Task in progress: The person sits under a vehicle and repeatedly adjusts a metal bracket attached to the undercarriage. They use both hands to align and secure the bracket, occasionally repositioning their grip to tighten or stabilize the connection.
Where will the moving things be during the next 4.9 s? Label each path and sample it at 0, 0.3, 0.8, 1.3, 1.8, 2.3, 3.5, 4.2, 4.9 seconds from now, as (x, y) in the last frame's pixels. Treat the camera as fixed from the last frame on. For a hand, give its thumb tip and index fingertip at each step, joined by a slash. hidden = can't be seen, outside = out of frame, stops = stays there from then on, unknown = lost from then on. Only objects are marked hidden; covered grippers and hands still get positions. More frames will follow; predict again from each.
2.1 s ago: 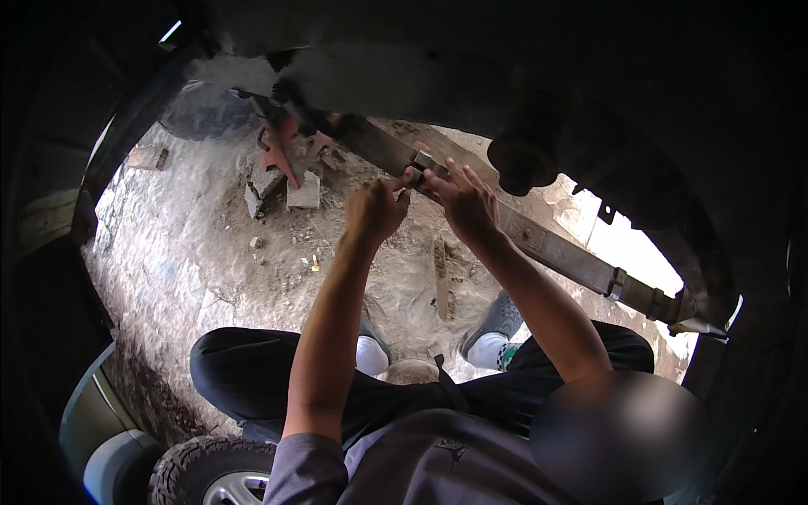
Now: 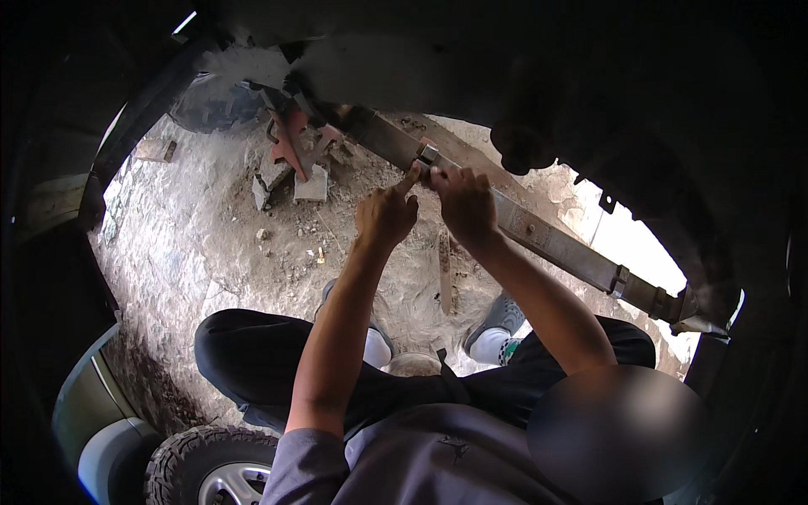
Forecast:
right hand: (447, 190)/(439, 170) (446, 180)/(440, 160) (443, 187)/(435, 168) (446, 184)/(436, 163) (443, 187)/(434, 168) (447, 182)/(438, 167) (445, 184)/(436, 164) (447, 174)/(442, 161) (445, 167)/(444, 156)

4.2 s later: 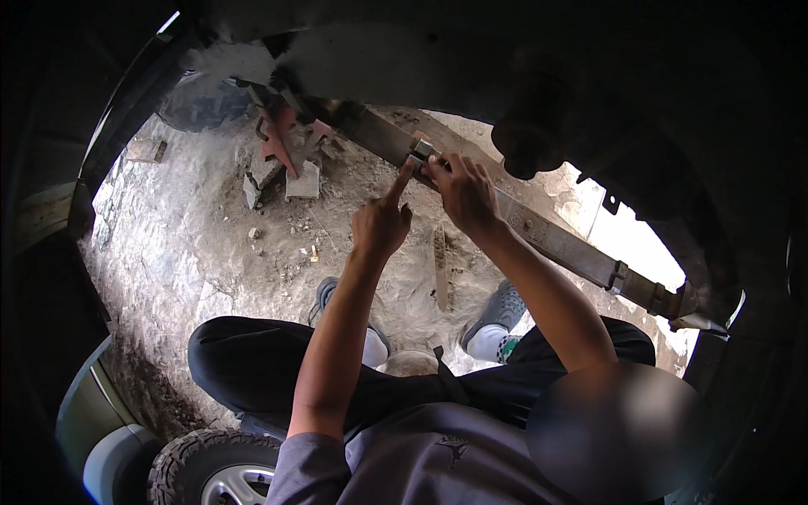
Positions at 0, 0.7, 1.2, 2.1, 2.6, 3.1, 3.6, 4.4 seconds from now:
small dark piece of sandpaper: hidden hidden hidden hidden hidden (428, 171) (406, 226) (398, 269)
left hand: (405, 212)/(407, 161) (404, 211)/(406, 162) (401, 203)/(407, 162) (395, 206)/(408, 165) (396, 189)/(409, 161) (398, 187)/(409, 160) (408, 230)/(392, 196) (386, 261)/(396, 265)
right hand: (440, 175)/(435, 162) (438, 168)/(437, 156) (441, 171)/(436, 159) (436, 181)/(432, 160) (432, 186)/(429, 164) (428, 188)/(423, 167) (417, 235)/(410, 220) (426, 284)/(442, 269)

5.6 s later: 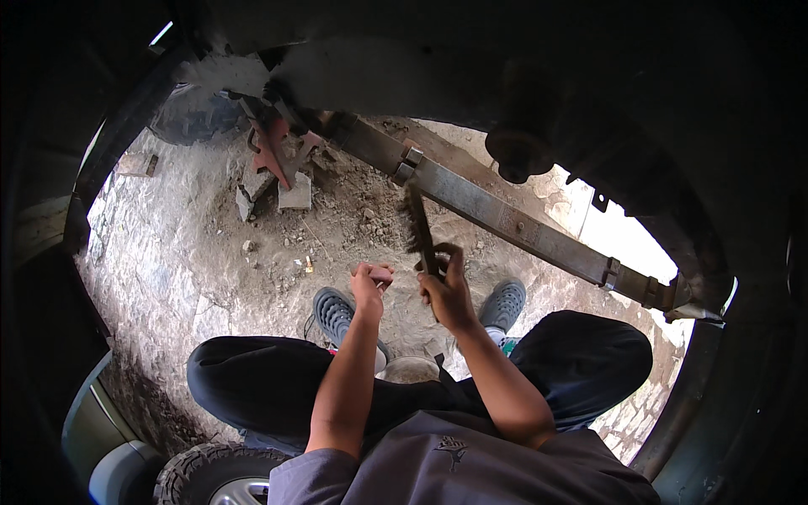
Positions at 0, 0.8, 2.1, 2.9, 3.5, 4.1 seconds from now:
wire brush with wooden handle: (422, 240) (437, 170) (428, 174) (432, 194) (427, 197) (420, 211)
small dark piece of sandpaper: (380, 278) (376, 259) (380, 259) (374, 257) stops
left hand: (369, 266)/(373, 261) (377, 255)/(382, 247) stops
right hand: (418, 274)/(432, 252) (427, 183)/(445, 169) (411, 191)/(432, 175) (411, 219)/(434, 202) (407, 220)/(428, 203) (403, 230)/(425, 212)

